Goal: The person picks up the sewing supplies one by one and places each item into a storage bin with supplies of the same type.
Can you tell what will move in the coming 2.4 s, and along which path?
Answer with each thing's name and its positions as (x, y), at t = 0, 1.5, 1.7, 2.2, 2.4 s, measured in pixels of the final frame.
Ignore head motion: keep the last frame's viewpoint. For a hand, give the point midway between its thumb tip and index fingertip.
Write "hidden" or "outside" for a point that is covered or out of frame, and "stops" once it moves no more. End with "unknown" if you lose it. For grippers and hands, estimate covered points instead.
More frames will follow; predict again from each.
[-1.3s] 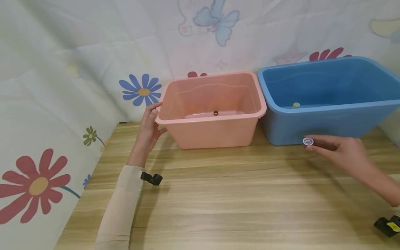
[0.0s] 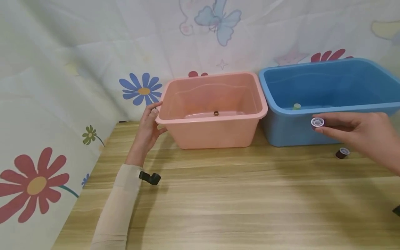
purple thread spool: (317, 124) (316, 78) (314, 75) (302, 71) (300, 68)
right hand: (310, 124) (311, 82) (309, 78) (297, 73) (294, 70)

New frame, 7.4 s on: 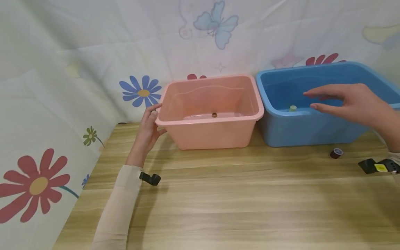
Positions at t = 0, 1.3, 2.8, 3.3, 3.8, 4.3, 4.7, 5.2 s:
right hand: (302, 103) (307, 122) (314, 141) (331, 142) (331, 144) (334, 148) (330, 152) (327, 151)

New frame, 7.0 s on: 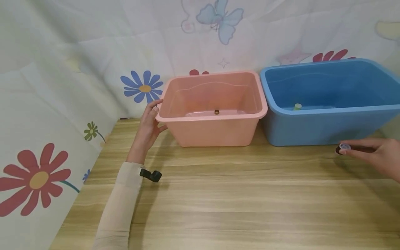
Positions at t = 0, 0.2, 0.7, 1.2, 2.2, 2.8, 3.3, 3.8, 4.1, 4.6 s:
dark maroon thread spool: (342, 149) (346, 146) (349, 140) (352, 134) (363, 117) (364, 107) (365, 101) (359, 94) (355, 89) (355, 81)
right hand: (335, 145) (339, 143) (341, 136) (342, 131) (352, 112) (353, 101) (355, 97) (351, 91) (345, 86) (346, 79)

